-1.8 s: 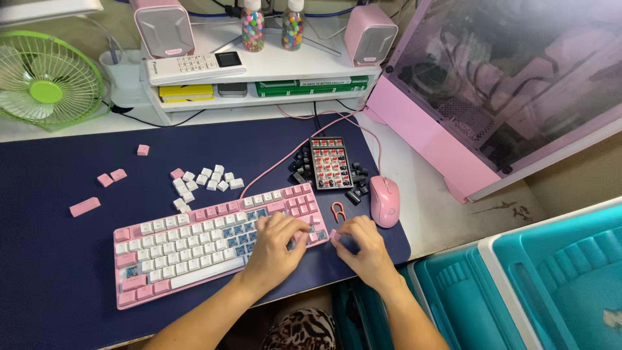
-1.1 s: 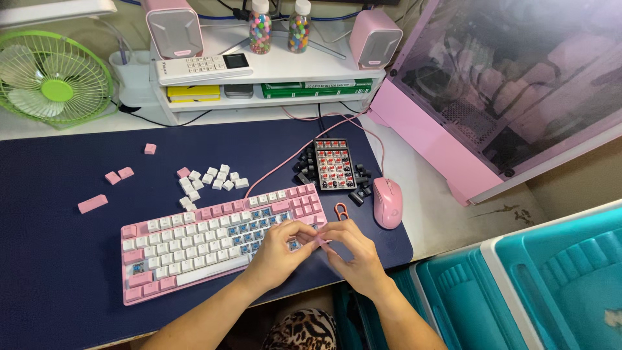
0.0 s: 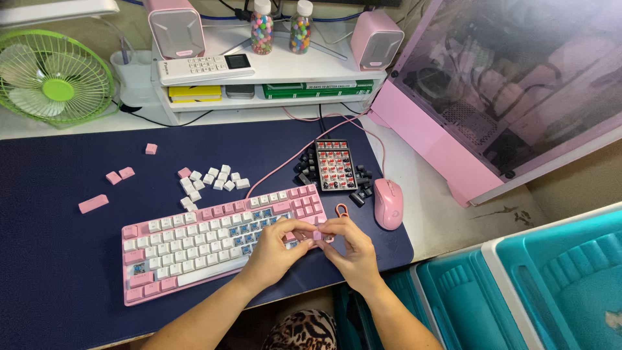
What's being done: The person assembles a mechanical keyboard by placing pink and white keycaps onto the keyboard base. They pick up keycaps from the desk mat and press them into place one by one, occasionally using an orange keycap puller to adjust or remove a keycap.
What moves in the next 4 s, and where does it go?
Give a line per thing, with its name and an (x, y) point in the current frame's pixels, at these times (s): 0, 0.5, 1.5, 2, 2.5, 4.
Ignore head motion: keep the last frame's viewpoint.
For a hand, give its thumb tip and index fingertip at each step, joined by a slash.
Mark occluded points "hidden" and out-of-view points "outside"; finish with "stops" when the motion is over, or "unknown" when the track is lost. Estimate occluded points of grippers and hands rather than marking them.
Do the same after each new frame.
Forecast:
right hand: (319, 244)/(320, 231) (319, 251)/(319, 231) (330, 246)/(328, 235) (328, 243)/(326, 232) (331, 240)/(324, 229) (328, 244)/(326, 234)

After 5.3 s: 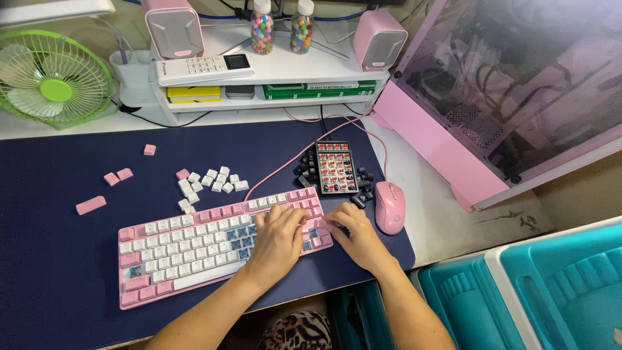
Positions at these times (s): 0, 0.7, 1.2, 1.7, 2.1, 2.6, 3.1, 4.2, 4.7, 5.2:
left hand: (302, 228)/(308, 219) (307, 234)/(311, 220) (304, 235)/(310, 230) (305, 239)/(310, 236) (304, 237)/(309, 236) (304, 240)/(311, 237) (301, 242)/(310, 239) (301, 237)/(306, 226) stops
right hand: (328, 230)/(324, 219) (324, 234)/(320, 218) (318, 240)/(317, 229) (320, 241)/(315, 230) (319, 238)/(315, 228) (317, 234)/(317, 231) stops

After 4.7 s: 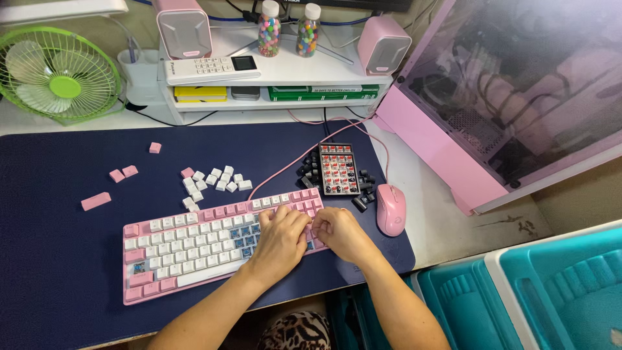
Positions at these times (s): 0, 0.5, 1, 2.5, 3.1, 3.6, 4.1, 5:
left hand: (304, 233)/(309, 221) (307, 233)/(310, 223) (306, 232)/(307, 224) (305, 235)/(306, 227) (303, 242)/(310, 235) (305, 243)/(311, 236) (304, 246)/(310, 241) (307, 237)/(307, 229)

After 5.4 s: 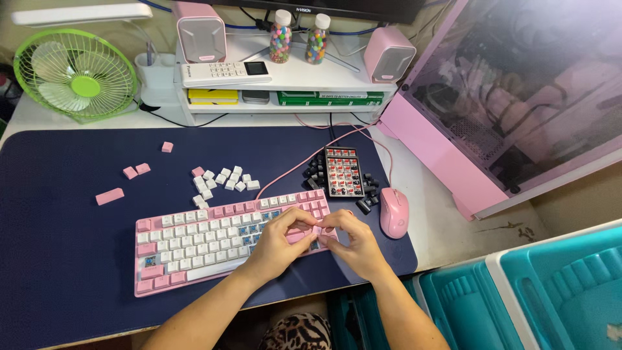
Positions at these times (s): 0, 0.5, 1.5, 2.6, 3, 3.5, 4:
small pink keycap: (317, 230) (316, 231) (315, 237) (312, 247) stops
left hand: (316, 235)/(315, 224) (313, 240)/(315, 229) (310, 237)/(314, 229) (311, 253)/(313, 245) stops
right hand: (322, 242)/(321, 226) (319, 244)/(319, 227) (322, 251)/(317, 233) (317, 254)/(317, 243) (316, 254)/(317, 241) (317, 253)/(316, 241) (319, 250)/(318, 246)

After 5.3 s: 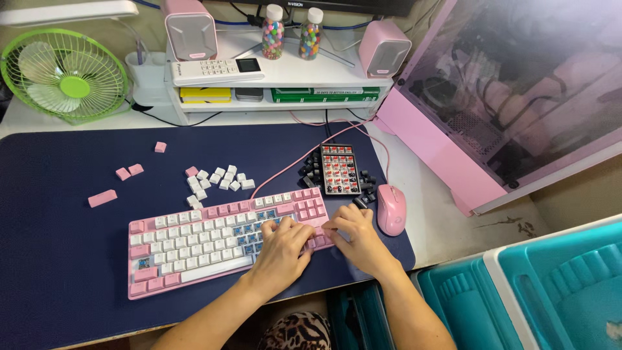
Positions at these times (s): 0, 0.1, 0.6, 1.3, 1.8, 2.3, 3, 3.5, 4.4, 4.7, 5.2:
small pink keycap: (160, 147) (160, 147) (160, 147) (160, 147) (160, 147) (160, 147) (160, 155) (168, 159) (266, 253) stops
left hand: (312, 251)/(314, 235) (312, 251)/(314, 235) (311, 242)/(313, 231) (229, 208)/(234, 200) (133, 187)/(132, 172) (121, 179)/(124, 165) (117, 178)/(121, 165) (148, 183)/(141, 166) (265, 261)/(268, 250) stops
right hand: (330, 237)/(324, 230) (328, 237)/(324, 229) (324, 237)/(319, 232) (293, 212)/(293, 211) (234, 187)/(231, 186) (177, 162)/(179, 152) (160, 163)/(172, 152) (172, 164)/(174, 159) (273, 258)/(273, 242) (276, 260)/(275, 241) (278, 262)/(278, 246)

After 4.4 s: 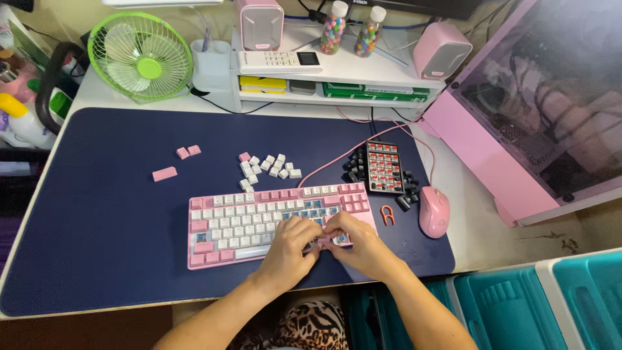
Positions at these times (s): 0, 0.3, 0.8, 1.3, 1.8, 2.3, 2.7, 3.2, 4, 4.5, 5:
left hand: (316, 248)/(320, 238) (320, 248)/(321, 239) (321, 250)/(321, 237) (317, 248)/(318, 235) (314, 250)/(313, 241) (314, 244)/(319, 237) (313, 242)/(319, 233) (315, 251)/(318, 240) (317, 248)/(317, 245) (320, 248)/(320, 244) (329, 249)/(329, 244)
right hand: (325, 247)/(327, 232) (326, 249)/(327, 231) (327, 251)/(329, 236) (325, 248)/(325, 236) (324, 250)/(321, 237) (332, 247)/(329, 235) (339, 248)/(339, 239) (326, 251)/(325, 242) (324, 251)/(324, 244) (329, 252)/(327, 241) (337, 251)/(334, 240)

